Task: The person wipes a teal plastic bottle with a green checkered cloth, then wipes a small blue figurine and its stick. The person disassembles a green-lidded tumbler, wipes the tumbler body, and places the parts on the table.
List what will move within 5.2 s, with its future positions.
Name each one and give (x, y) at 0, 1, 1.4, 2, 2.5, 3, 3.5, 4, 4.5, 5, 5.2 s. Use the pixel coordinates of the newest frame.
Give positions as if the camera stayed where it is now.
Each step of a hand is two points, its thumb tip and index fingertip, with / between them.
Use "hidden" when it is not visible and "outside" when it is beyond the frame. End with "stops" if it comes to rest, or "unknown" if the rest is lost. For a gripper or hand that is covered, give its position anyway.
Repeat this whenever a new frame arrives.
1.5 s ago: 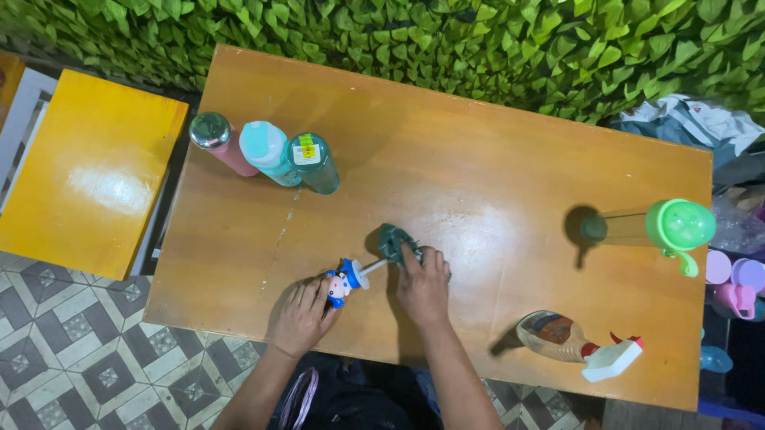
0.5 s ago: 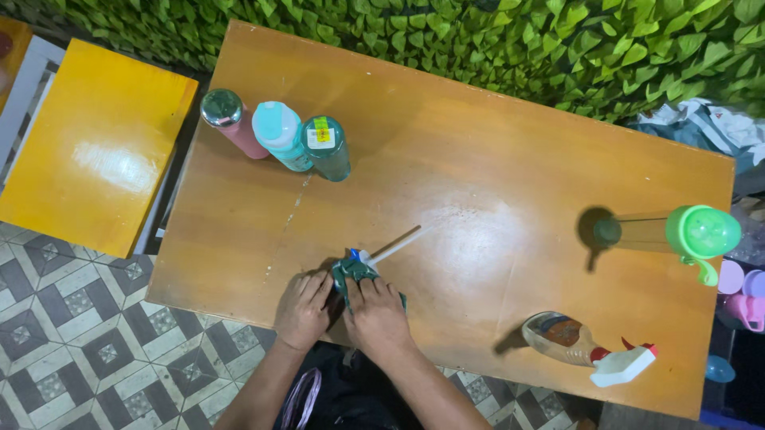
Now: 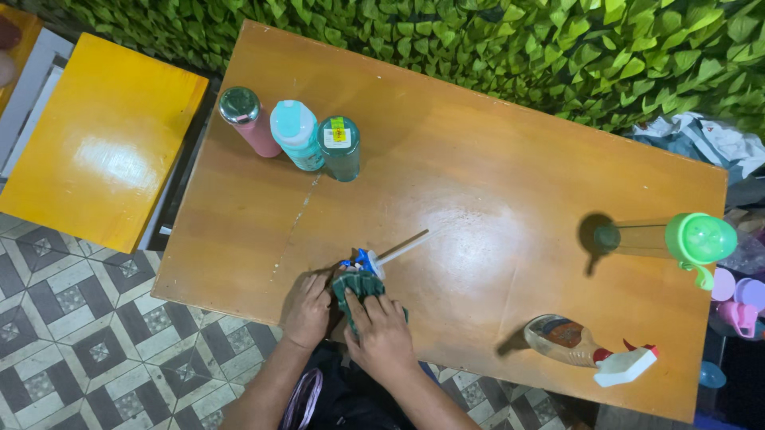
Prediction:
green checkered cloth: (359, 287) (433, 299) (404, 277) (370, 255) (368, 289) (374, 287) (404, 263) (425, 270) (460, 277) stops
blue figurine bottle lid: (360, 263) (356, 265) (365, 258) (357, 256) (360, 263) (360, 259) (357, 255) (360, 258) (359, 257) (379, 270) (406, 251)
white plastic straw: (400, 247) (367, 208) (398, 224) (396, 225) (384, 217) (382, 217) (383, 219) (381, 218) (386, 228) (400, 242) (362, 286)
left hand: (327, 300)/(332, 287) (344, 284)/(345, 282) (343, 281)/(335, 265) (344, 279)/(340, 256) (347, 276)/(342, 266) (345, 274)/(340, 260) (345, 274)/(340, 260) (344, 272)/(338, 254) (333, 292)/(334, 275) (343, 314)/(352, 293) (335, 312)/(342, 292)
right hand: (351, 328)/(350, 290) (407, 332)/(416, 299) (370, 314)/(375, 276) (364, 306)/(367, 265) (348, 334)/(348, 296) (345, 328)/(344, 293) (367, 302)/(371, 267) (382, 304)/(390, 275) (360, 283)/(380, 269) (369, 265)/(375, 259) (400, 248)/(407, 242)

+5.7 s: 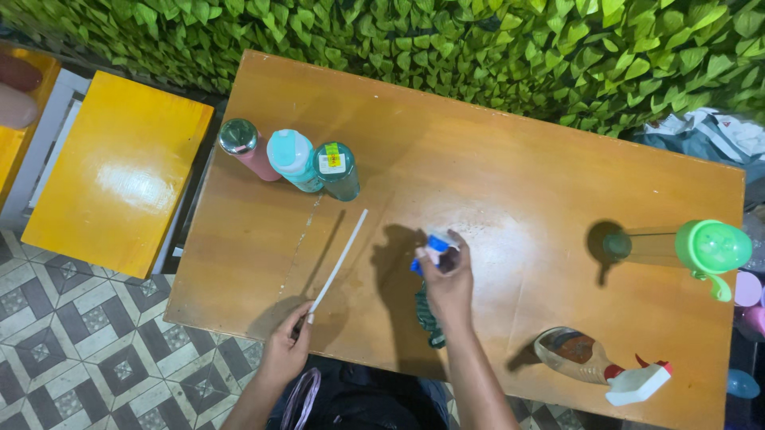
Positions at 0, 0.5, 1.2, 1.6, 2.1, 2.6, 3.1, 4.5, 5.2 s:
green checkered cloth: (427, 313) (427, 313) (308, 290) (265, 274) (365, 232) (406, 267) (329, 283) (408, 224) (480, 271)
blue figurine bottle lid: (432, 252) (427, 241) (460, 228) stops
white plastic straw: (338, 265) (370, 262) (380, 272) (370, 260) (343, 283) (357, 278) (383, 262) (361, 281) (366, 272)
left hand: (310, 322)/(311, 307) (325, 311)/(326, 292) (306, 325)/(301, 308) (296, 324)/(293, 314) (299, 321)/(293, 313) (300, 326)/(298, 316) (307, 310)/(298, 290) (316, 317)/(311, 313) (313, 315)/(305, 315)
right hand: (425, 247)/(444, 229) (425, 258)/(466, 238) (326, 344)/(322, 307) (321, 315)/(315, 287) (394, 265)/(394, 236) (415, 278)/(424, 250) (316, 317)/(314, 284) (408, 254)/(416, 227) (463, 277)/(491, 265)

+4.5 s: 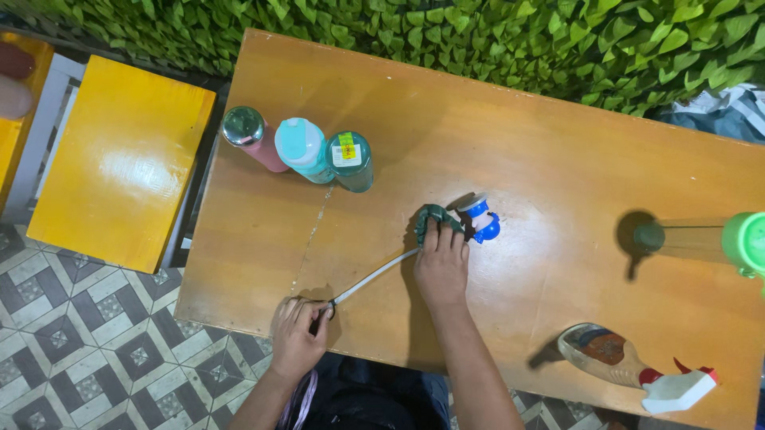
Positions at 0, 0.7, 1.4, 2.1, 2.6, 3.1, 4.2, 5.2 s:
green checkered cloth: (435, 220) (516, 272) (526, 303) stops
blue figurine bottle lid: (482, 220) (482, 220) (488, 214) (459, 237) (452, 239) (375, 271) (374, 281) (440, 249)
white plastic straw: (375, 275) (380, 265) (368, 265) (374, 281) (374, 281) (429, 248) (424, 238) (447, 197)
left hand: (329, 313)/(323, 308) (325, 310)/(317, 311) (320, 313)/(315, 305) (317, 323)/(313, 311) (318, 324)/(315, 311) (339, 284)/(339, 263) (350, 305)/(347, 297) (336, 304)/(329, 286)
right hand: (425, 247)/(434, 219) (484, 272)/(515, 259) (482, 222)/(487, 220) (472, 240)/(461, 234) (461, 244)/(452, 231) (377, 281)/(375, 266) (376, 287)/(372, 281) (431, 246)/(465, 227)

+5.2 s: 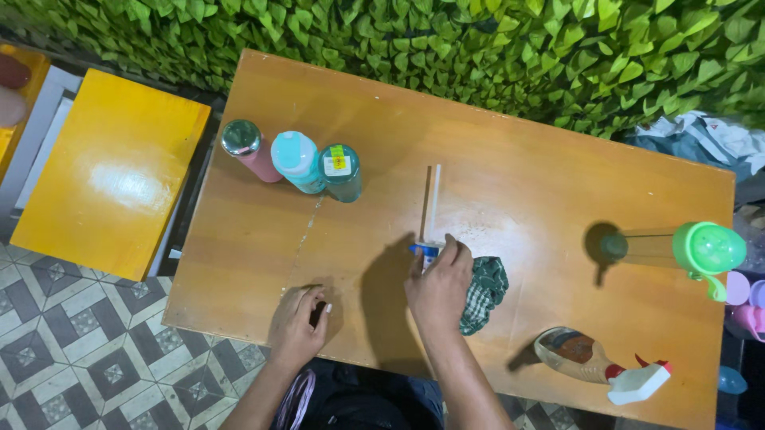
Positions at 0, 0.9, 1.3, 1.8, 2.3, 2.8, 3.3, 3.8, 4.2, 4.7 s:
blue figurine bottle lid: (426, 254) (428, 264) (428, 264) (429, 258) (437, 301) (387, 295) (400, 276) (411, 271) (361, 232) (372, 251)
white plastic straw: (433, 205) (436, 206) (436, 206) (426, 210) (393, 295) (450, 274) (470, 234) (404, 249) (364, 188) (379, 212)
teal transparent bottle: (341, 172) (361, 264) (301, 286) (334, 286) (309, 286) (333, 297) (371, 283) (366, 295) (362, 305) (362, 323)
left hand: (327, 308)/(321, 290) (324, 310)/(322, 286) (327, 300)/(310, 280) (340, 306)/(329, 274) (313, 304)/(316, 271) (341, 318)/(345, 283) (385, 303)/(373, 261) (383, 285)/(378, 259) (361, 272)/(352, 246) (353, 275)/(362, 261)
right hand: (417, 251)/(448, 234) (395, 282)/(406, 268) (397, 311)/(406, 304) (420, 265)/(445, 248) (453, 312)/(442, 290) (408, 308)/(388, 285) (413, 294)/(410, 271) (367, 293)/(367, 269) (428, 259)/(418, 251) (390, 274)/(370, 266)

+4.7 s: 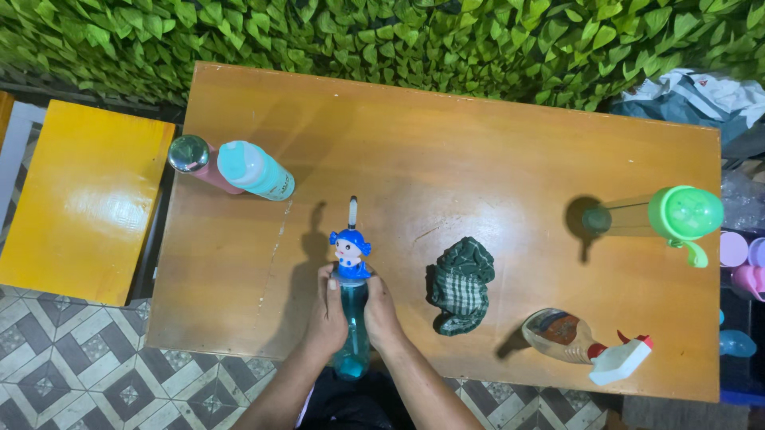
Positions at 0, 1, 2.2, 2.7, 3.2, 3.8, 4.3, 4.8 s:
blue figurine bottle lid: (350, 253) (344, 274) (325, 291) (329, 300) (308, 195) (296, 178) (302, 171) (302, 171)
white plastic straw: (353, 213) (347, 223) (308, 271) (330, 301) (300, 169) (281, 149) (286, 145) (286, 145)
teal transparent bottle: (351, 326) (345, 335) (331, 312) (335, 275) (319, 210) (312, 199) (322, 189) (322, 189)
left hand: (331, 280)/(342, 265) (324, 287)/(338, 256) (315, 306)/(326, 275) (289, 312)/(311, 276) (303, 317)/(295, 289) (307, 317)/(297, 291) (308, 315)/(299, 289) (301, 315)/(292, 290)
right hand: (372, 274)/(352, 268) (366, 274)/(345, 261) (334, 318)/(337, 267) (340, 310)/(356, 266) (326, 226)/(346, 195) (319, 216)/(340, 187) (367, 285)/(378, 249) (478, 347)/(487, 349)

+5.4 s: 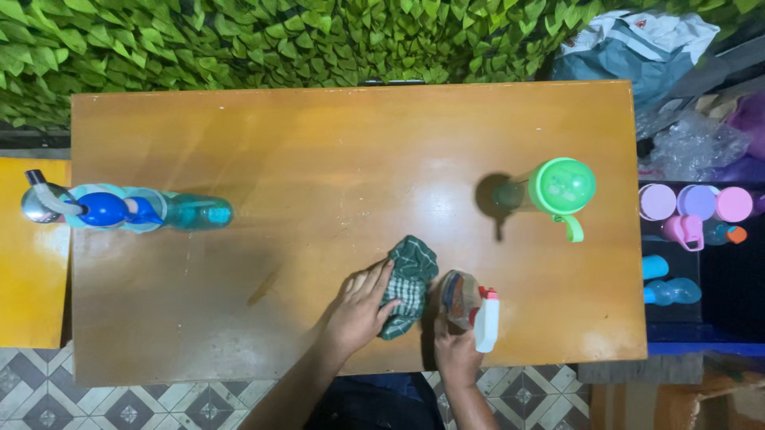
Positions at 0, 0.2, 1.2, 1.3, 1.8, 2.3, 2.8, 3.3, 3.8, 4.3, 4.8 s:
green checkered cloth: (408, 284) (423, 282) (362, 289) stops
green-lidded tumbler: (540, 190) (540, 190) (340, 259) (305, 286) (286, 324) (295, 336) (302, 327) (292, 333) (298, 341) (289, 348) (296, 347)
translucent green dome cap: (567, 185) (567, 185) (352, 262) (316, 285) (331, 299) (336, 308) (339, 301) (358, 238) (380, 212) (371, 212) (371, 212)
left hand: (400, 302)/(388, 258) (413, 304)/(401, 261) (305, 340)/(307, 318) (296, 342)/(297, 320) (246, 353)/(236, 320) (230, 343)/(245, 333) (242, 336)/(254, 330) (227, 342)/(257, 336) (236, 348)/(258, 336) (229, 363)/(256, 341) (246, 349)/(253, 338)
right hand: (441, 309)/(460, 294) (435, 310)/(466, 293) (336, 291)/(371, 221) (299, 313)/(330, 245) (313, 314)/(327, 294) (318, 307)/(322, 309) (325, 301)/(333, 292) (345, 253)/(376, 222) (365, 225)/(394, 193) (296, 313)/(322, 312) (304, 330)/(314, 305)

